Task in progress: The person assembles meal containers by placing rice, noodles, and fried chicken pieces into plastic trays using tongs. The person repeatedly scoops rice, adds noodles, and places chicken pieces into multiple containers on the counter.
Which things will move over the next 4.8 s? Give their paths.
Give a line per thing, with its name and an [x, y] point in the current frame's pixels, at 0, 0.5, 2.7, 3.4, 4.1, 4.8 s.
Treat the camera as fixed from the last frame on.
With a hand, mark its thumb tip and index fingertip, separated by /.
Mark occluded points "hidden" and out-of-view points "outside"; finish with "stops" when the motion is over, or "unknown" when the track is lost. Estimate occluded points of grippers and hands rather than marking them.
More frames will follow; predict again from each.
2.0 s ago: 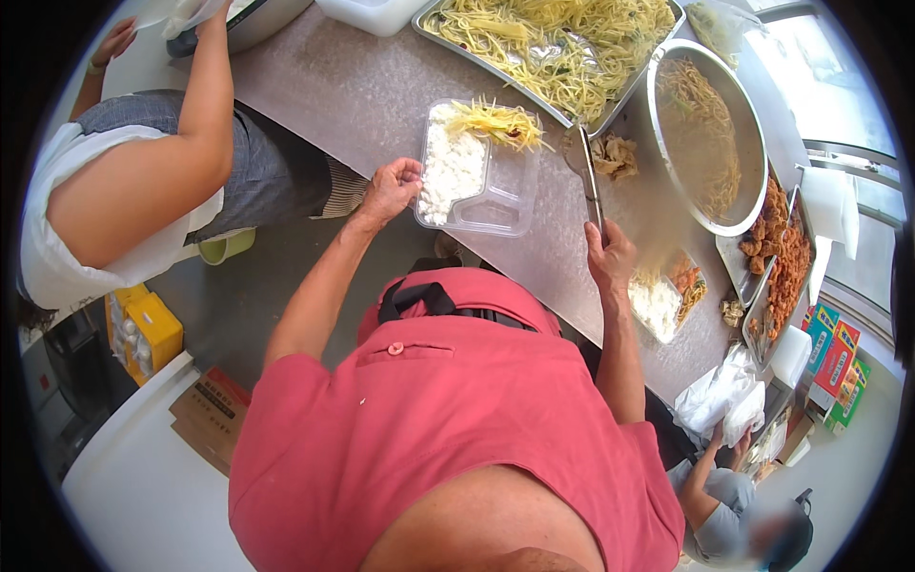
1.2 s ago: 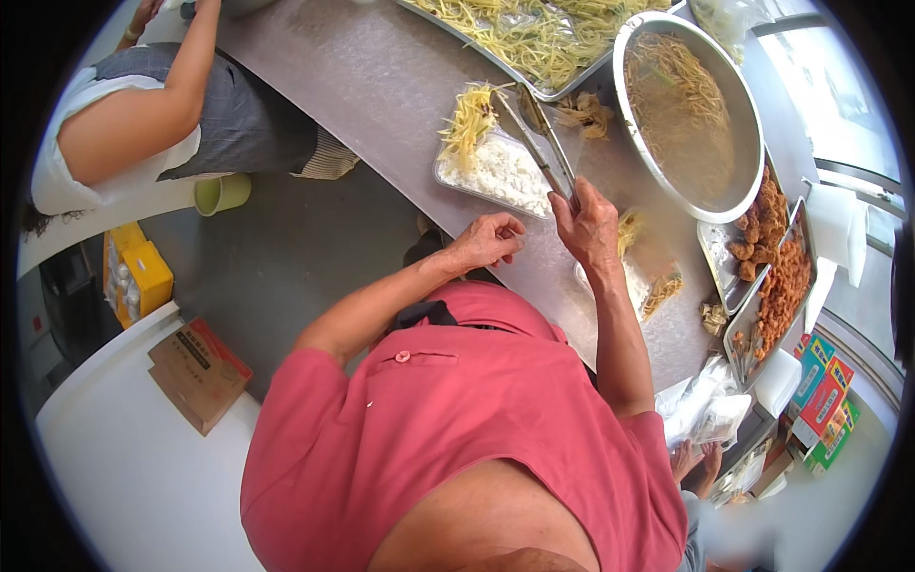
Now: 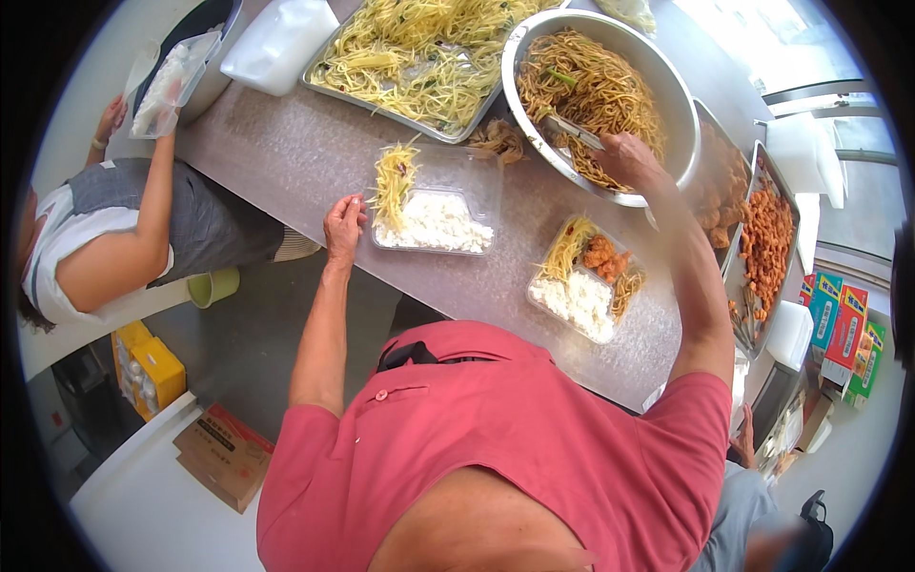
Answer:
metal tongs: [576, 133] [614, 165] [598, 120] [579, 158] [525, 214] [527, 217]
portion of brown fried noodles: hidden hidden [567, 117] [539, 136] [499, 182] [493, 179]
left hand: [357, 200]/[360, 197] [369, 209]/[371, 197] [373, 189]/[366, 183] [381, 192]/[375, 185] stops
right hand: [601, 152]/[610, 154] [645, 186]/[659, 185] [615, 157]/[623, 172] [588, 221]/[599, 215] [532, 260]/[553, 261] [548, 262]/[569, 260]

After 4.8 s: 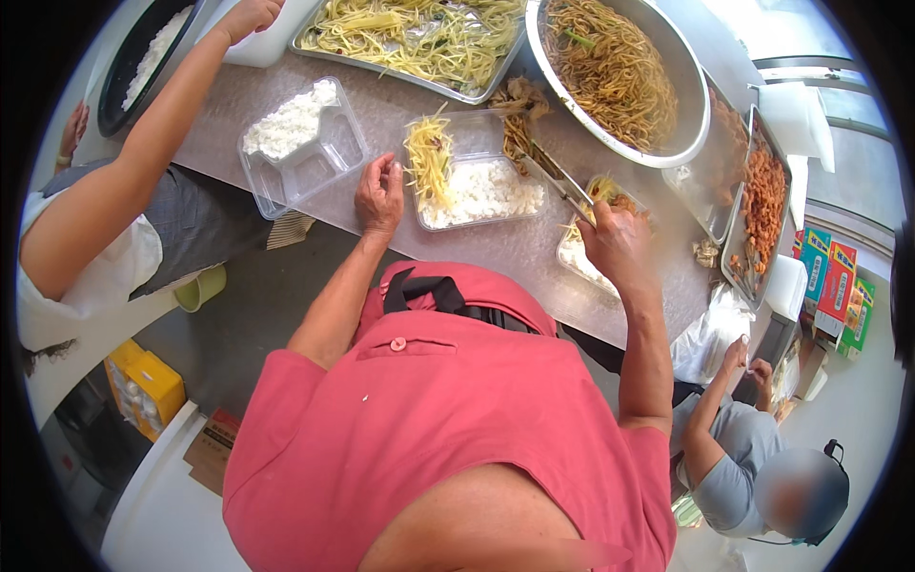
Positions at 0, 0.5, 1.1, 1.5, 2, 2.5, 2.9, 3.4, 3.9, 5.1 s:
metal tongs: [558, 179] [579, 169] [608, 113] [633, 102] [625, 128] [566, 173] [567, 171] [565, 199] [632, 145] [699, 166]
clear plastic meal tray with rice: [476, 170] [476, 170] [476, 170] [476, 170] [476, 170] [476, 170] [476, 170] [476, 170] [481, 170] [550, 206]
portion of brown fried noodles: [516, 140] [519, 146] [519, 146] [519, 146] [519, 146] [519, 146] [519, 146] [519, 146] [520, 145] [587, 190]
small portion of brown fried noodles: hidden hidden hidden [600, 98] [573, 105] [522, 132] [522, 132] [522, 132] [519, 131] [592, 180]
left hand: [396, 164]/[390, 156] [395, 170]/[388, 160] [392, 171]/[385, 162] [394, 170]/[387, 160] [395, 168]/[388, 160] [394, 169]/[387, 158] [395, 168]/[388, 160] [399, 172]/[399, 163] [405, 182]/[403, 157] [467, 202]/[465, 169]
right hand: [582, 223]/[602, 220] [605, 220]/[617, 222] [630, 138]/[640, 142] [652, 143]/[658, 153] [644, 199]/[649, 188] [574, 223]/[590, 228] [575, 218]/[588, 226] [575, 239]/[587, 247] [615, 204]/[622, 207] [700, 198]/[709, 202]

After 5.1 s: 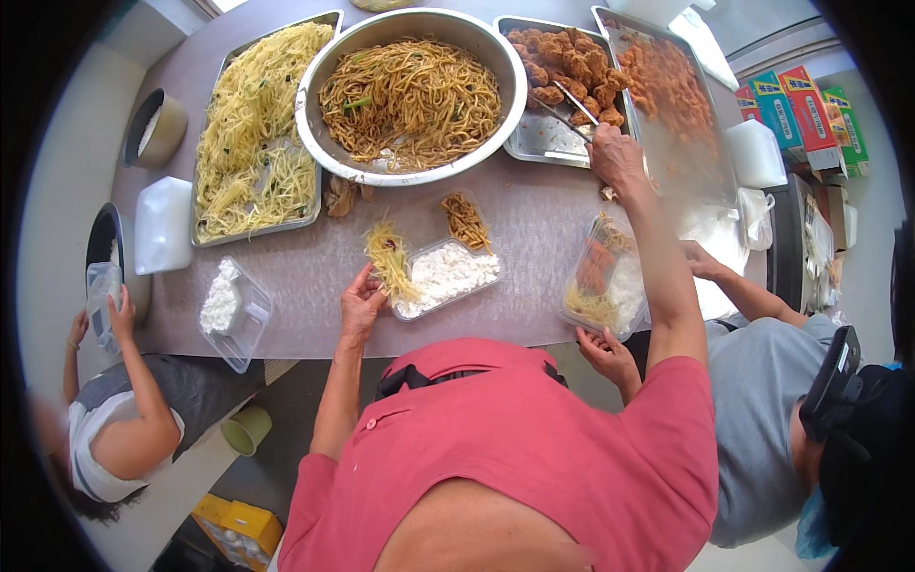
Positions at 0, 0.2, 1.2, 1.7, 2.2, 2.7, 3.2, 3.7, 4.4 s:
metal tongs: [570, 113] [559, 100] [498, 235] [515, 237] [484, 240] [490, 228] [513, 221] [451, 226] [383, 242]
clear plastic meal tray with rice: [440, 256] [450, 252] [456, 248] [454, 248] [454, 251] [455, 252] [489, 249] stops
portion of brown fried noodles: [465, 220] [481, 220] [490, 224] [485, 229] [482, 218] [488, 222] [520, 241] [521, 230] [521, 230]
small portion of brown fried noodles: [459, 210] [475, 209] hidden hidden [473, 212] [484, 216] [495, 220] [507, 224] [507, 224]
fried chicken piece: [548, 96] [538, 90] [448, 213] [448, 214] [437, 225] [444, 224] [484, 221] stops
left hand: [386, 290]/[372, 263] [395, 283]/[383, 254] [405, 268]/[398, 240] [406, 270]/[399, 244] [404, 270]/[396, 245] [407, 271]/[399, 243] [444, 258]/[443, 228] [253, 300]/[234, 291] [228, 350]/[224, 349]
right hand: [592, 142]/[605, 138] [594, 125]/[596, 125] [519, 276]/[527, 296] [528, 279]/[538, 287] [512, 273]/[525, 268] [515, 263]/[531, 261] [535, 265]/[545, 261] [482, 266]/[494, 255] [420, 277]/[438, 269]

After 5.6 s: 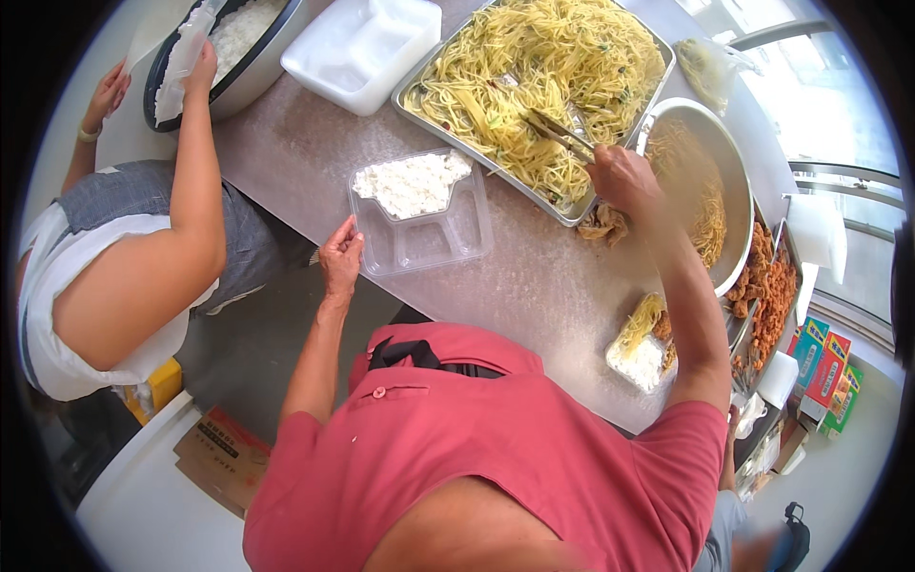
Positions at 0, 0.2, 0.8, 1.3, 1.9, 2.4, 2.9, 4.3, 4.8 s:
metal tongs: [562, 137] [590, 154] [565, 118] [555, 161] [559, 129] [558, 145] [524, 234] [555, 184] [573, 171]
portion of yellow shredded potato: hidden hidden [534, 87] [518, 120] [522, 97] [520, 100] [488, 194] [483, 203] [481, 202]
left hand: [361, 236]/[354, 216] [362, 235]/[355, 215] [365, 239]/[358, 218] [372, 250]/[364, 227] [381, 251]/[371, 228] [393, 257]/[380, 232] stops
right hand: [598, 164]/[609, 165] [612, 200]/[632, 195] [574, 147]/[592, 151] [569, 202]/[594, 185] [575, 165]/[586, 173] [574, 198]/[582, 199] [535, 279]/[549, 279] [566, 228]/[587, 229] [583, 225]/[594, 228]

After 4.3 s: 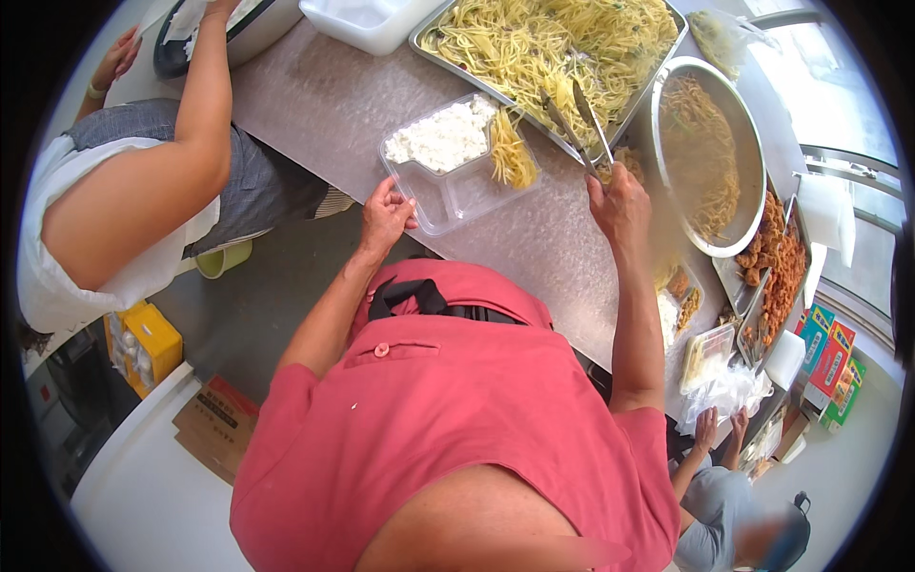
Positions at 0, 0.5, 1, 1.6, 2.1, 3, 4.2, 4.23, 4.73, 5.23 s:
metal tongs: [583, 134] [603, 120] [562, 184] [557, 182] [563, 193] [561, 195] [552, 198] [553, 197] [566, 193] [571, 194]
left hand: [413, 200]/[399, 176] [413, 199]/[400, 175] [413, 199]/[401, 175] [477, 197]/[468, 172] [499, 181]/[499, 173] [503, 186]/[504, 183] [504, 114]/[507, 94] [505, 116]/[510, 97] [504, 120]/[505, 111] [509, 135]/[509, 132]
right hand: [593, 178]/[614, 179] [613, 172]/[623, 176] [571, 235]/[587, 241] [568, 231]/[584, 236] [568, 241]/[586, 246] [568, 245]/[587, 253] [561, 246]/[577, 250] [562, 246]/[578, 251] [568, 244]/[585, 252] [571, 246]/[589, 255]

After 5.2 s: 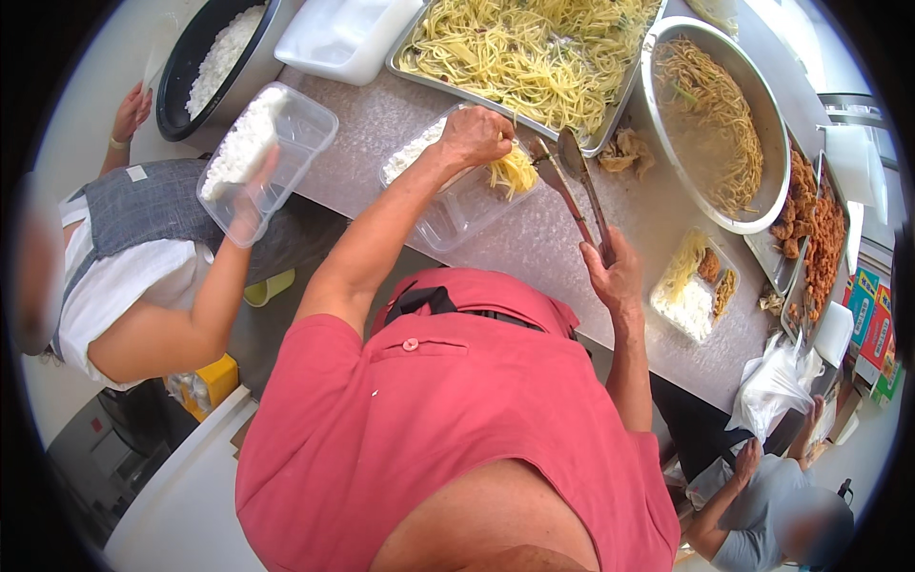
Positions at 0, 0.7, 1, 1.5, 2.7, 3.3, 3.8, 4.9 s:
metal tongs: [576, 190] [545, 183] [569, 189] [623, 211] [706, 146] [694, 163] [705, 164] [720, 146]
clear plastic meal tray with rice: [460, 186] [460, 186] [460, 186] [482, 198] [565, 223] [566, 221] [565, 220] [572, 211]
portion of yellow shredded potato: [512, 169] [512, 169] [512, 169] [518, 157] [521, 202] [520, 206] [517, 207] [526, 208]
left hand: [505, 140]/[506, 136] [422, 203]/[419, 193] [399, 206]/[383, 199] [441, 227]/[426, 222] [485, 221]/[486, 212] [490, 231]/[490, 223] [491, 235]/[490, 229] [489, 203]/[479, 197]
right hand: [584, 245]/[604, 252] [565, 229]/[578, 232] [576, 242]/[592, 245] [630, 266]/[647, 263] [720, 183]/[736, 182] [718, 189]/[722, 189] [732, 195]/[739, 189] [737, 191]/[736, 194]

